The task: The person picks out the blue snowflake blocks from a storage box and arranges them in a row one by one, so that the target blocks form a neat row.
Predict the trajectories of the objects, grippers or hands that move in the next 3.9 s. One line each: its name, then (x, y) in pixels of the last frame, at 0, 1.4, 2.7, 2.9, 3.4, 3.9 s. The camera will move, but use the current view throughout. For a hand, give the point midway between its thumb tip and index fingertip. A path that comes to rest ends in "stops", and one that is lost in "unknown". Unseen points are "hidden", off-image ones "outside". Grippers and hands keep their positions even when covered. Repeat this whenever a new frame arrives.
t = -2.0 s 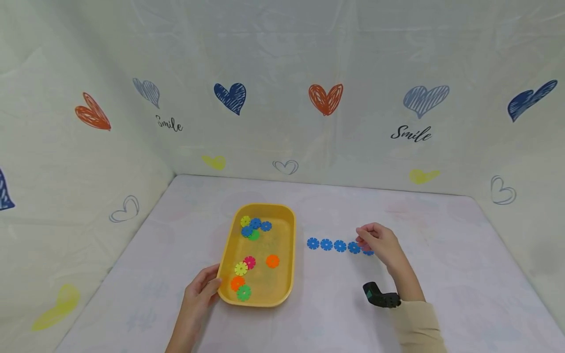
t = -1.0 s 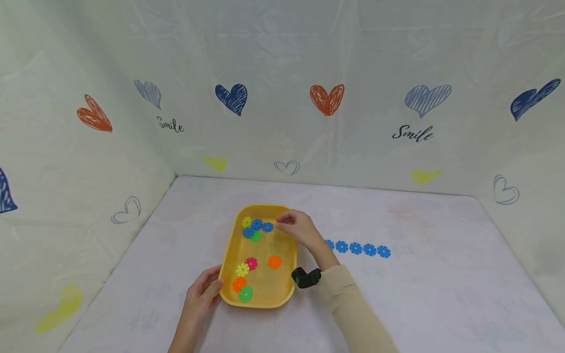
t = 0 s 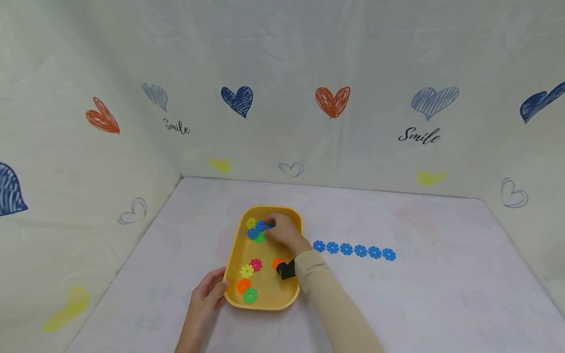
blue snowflake block: (269, 227) (268, 236) (279, 239) (291, 239) (333, 241) (367, 244)
right hand: (261, 229) (264, 239) (278, 238) (292, 239) (335, 240) (370, 243)

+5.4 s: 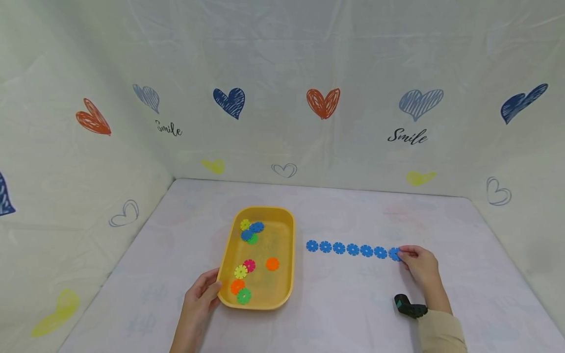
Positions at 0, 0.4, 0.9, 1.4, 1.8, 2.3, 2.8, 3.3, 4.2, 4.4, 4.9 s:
right hand: (401, 255) (400, 254) (399, 253) (399, 253) (399, 248) (375, 225) (327, 220) (283, 223) (256, 232) stops

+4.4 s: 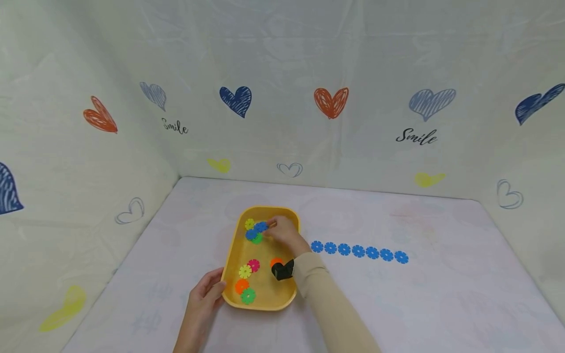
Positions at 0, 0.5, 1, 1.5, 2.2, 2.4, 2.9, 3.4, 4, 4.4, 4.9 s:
blue snowflake block: (262, 227) (263, 226) (262, 227) (262, 229) (260, 238) (259, 239) (257, 242) (255, 248) (266, 248) (295, 242) (333, 243)
blue snowflake block: (258, 228) (258, 228) (258, 228) (257, 229) (256, 239) (255, 240) (253, 243) stops
blue snowflake block: (251, 234) (251, 234) (251, 234) (251, 235) (249, 245) (249, 248) (247, 252) stops
green snowflake block: (258, 238) (258, 238) (258, 238) (257, 240) (255, 250) (254, 252) (253, 255) stops
right hand: (261, 231) (262, 229) (260, 228) (258, 232) (258, 242) (258, 243) (257, 245) (253, 252) (263, 247) (293, 242) (333, 244)

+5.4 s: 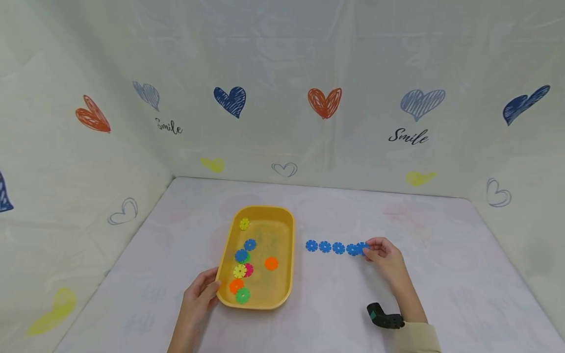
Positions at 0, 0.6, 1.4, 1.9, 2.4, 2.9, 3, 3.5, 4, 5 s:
blue snowflake block: (362, 248) (399, 254) (410, 255) (409, 255) (409, 256) (409, 256) (408, 256) (409, 256) (408, 257) hidden
right hand: (365, 248) (404, 255) (416, 256) (417, 259) (416, 259) (416, 259) (416, 259) (415, 259) (414, 258) (377, 232)

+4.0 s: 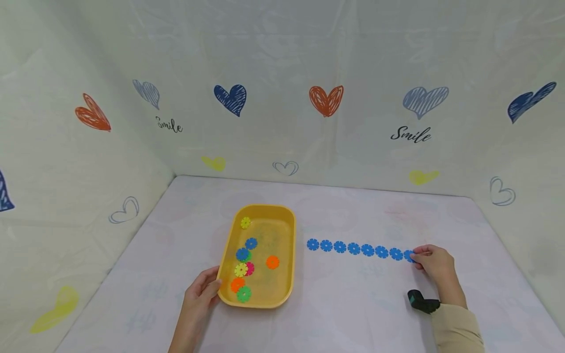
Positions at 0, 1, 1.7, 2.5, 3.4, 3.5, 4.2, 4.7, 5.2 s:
right hand: (416, 257) (379, 231) (307, 229) (251, 243) (249, 245) stops

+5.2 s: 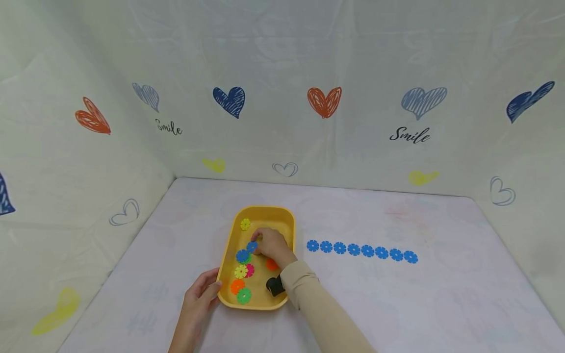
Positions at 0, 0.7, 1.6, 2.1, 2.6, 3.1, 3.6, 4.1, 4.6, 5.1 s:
blue snowflake block: (252, 247) (253, 248) (261, 243) (290, 239) (322, 236) (356, 240) (386, 247) (407, 254) (427, 258) (427, 259)
right hand: (248, 250) (250, 251) (260, 241) (291, 237) (326, 236) (362, 240) (392, 246) (415, 255) (437, 260) (438, 262)

